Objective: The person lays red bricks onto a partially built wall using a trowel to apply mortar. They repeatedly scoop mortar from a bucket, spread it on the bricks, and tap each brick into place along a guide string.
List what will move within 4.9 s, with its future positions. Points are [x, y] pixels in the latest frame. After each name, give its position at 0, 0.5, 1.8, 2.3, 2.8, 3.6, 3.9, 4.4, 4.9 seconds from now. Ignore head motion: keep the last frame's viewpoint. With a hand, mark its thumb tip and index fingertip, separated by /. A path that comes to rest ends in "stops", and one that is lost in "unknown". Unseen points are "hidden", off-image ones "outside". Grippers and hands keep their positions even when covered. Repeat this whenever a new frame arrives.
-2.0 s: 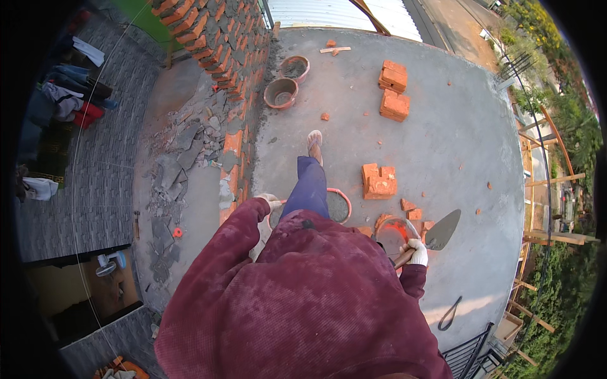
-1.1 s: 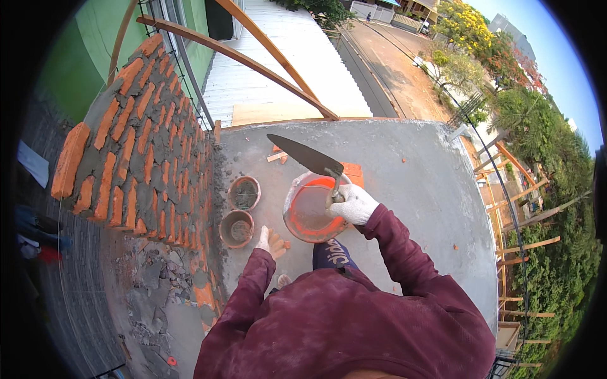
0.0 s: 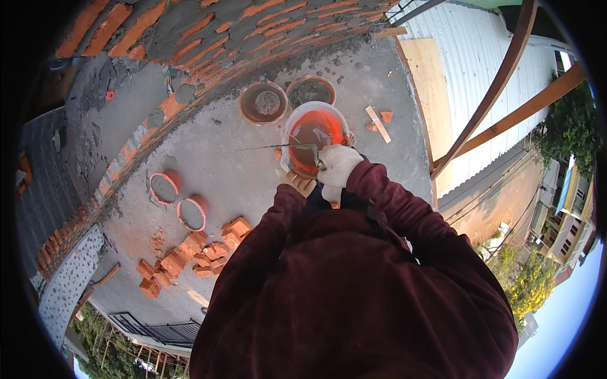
steel trowel with wooden handle: [283, 146] [294, 156] [308, 136] [310, 137] [308, 135] [254, 168] [234, 169] [254, 143] [322, 103]
orange water bucket with whitish rim: [315, 138] [317, 132] [329, 123] [328, 124] [326, 126] [277, 152] [254, 156] stops
left hand: [275, 167]/[299, 165] [325, 174]/[318, 167] [310, 161]/[330, 153] [310, 157]/[328, 152] [312, 159]/[330, 150] [359, 198]/[348, 194] [348, 197]/[340, 195] [347, 199]/[341, 197] [353, 200]/[347, 198]
right hand: [324, 175]/[327, 170] [337, 157]/[336, 151] [345, 142]/[346, 137] [344, 143]/[345, 139] [344, 143]/[347, 137] [284, 181]/[289, 174] [257, 184]/[259, 179] [273, 164]/[280, 160] [326, 101]/[327, 104]

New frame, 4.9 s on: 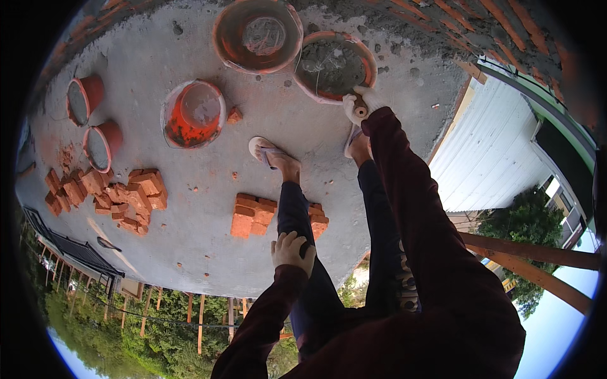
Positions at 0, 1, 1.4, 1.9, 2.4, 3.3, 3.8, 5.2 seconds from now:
steel trowel with wooden handle: [347, 87] [329, 101] [324, 75] [366, 84] [344, 103] [341, 107] [357, 101] [348, 104]
orange bucket of grey mortar: [334, 67] [334, 67] [324, 84] [330, 88] [331, 86] [334, 86] [335, 85] [321, 93]
left hand: [311, 249]/[305, 241] [294, 132]/[273, 130] [297, 108]/[291, 102] [311, 113]/[302, 104] [309, 108]/[309, 102] [309, 107]/[312, 105] [306, 110]/[308, 106] [313, 152]/[312, 146]
right hand: [355, 88]/[352, 93] [351, 134]/[353, 124] [345, 90]/[347, 89] [362, 112]/[373, 115] [350, 127]/[354, 125] [342, 127]/[347, 131] [356, 112]/[364, 107] [348, 119]/[362, 122]

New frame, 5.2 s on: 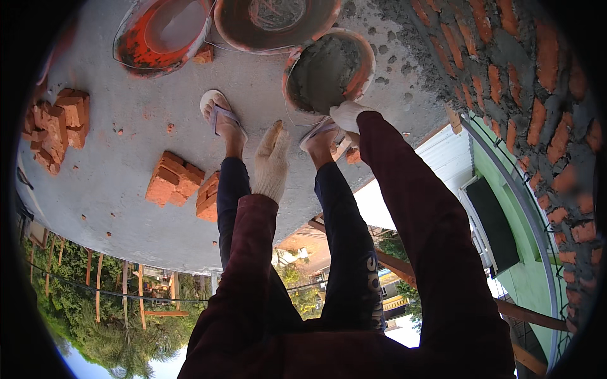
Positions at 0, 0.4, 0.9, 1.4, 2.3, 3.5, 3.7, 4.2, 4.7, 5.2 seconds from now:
steel trowel with wooden handle: [337, 93] [334, 91] [356, 59] [322, 103] [332, 98] [317, 99] [321, 93] [336, 99] [493, 331] hidden
left hand: [285, 133]/[281, 124] [297, 121]/[295, 112] [301, 91]/[289, 77] [290, 91]/[287, 81] [290, 130]/[273, 117] [293, 94]/[288, 81] [291, 95]/[287, 81] [226, 102]/[219, 96] [177, 116]/[173, 89] [160, 111]/[146, 77]
right hand: [331, 110]/[341, 118] [360, 95]/[364, 92] [374, 78]/[374, 67] [322, 113]/[323, 113] [336, 111]/[341, 112] [313, 117]/[320, 114] [314, 123]/[320, 118] [337, 144]/[337, 137] [447, 354]/[451, 343] unknown

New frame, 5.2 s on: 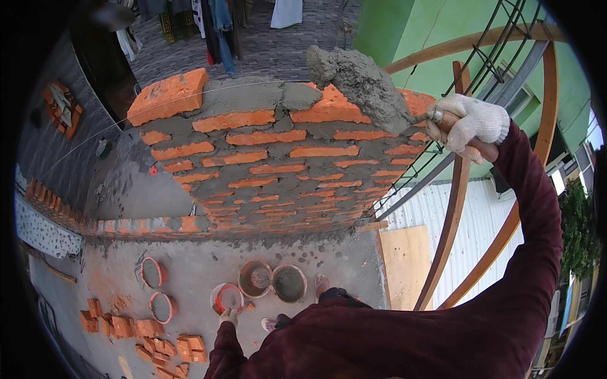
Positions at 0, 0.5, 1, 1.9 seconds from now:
steel trowel with wooden handle: [377, 99] [337, 58] [324, 122] [359, 149]
left hand: [236, 309]/[230, 307] [236, 305]/[234, 305] [227, 298]/[225, 295] [265, 299]/[263, 297]
right hand: [452, 146]/[440, 137] [388, 85]/[385, 76] [359, 161]/[370, 152] [376, 187]/[381, 178]

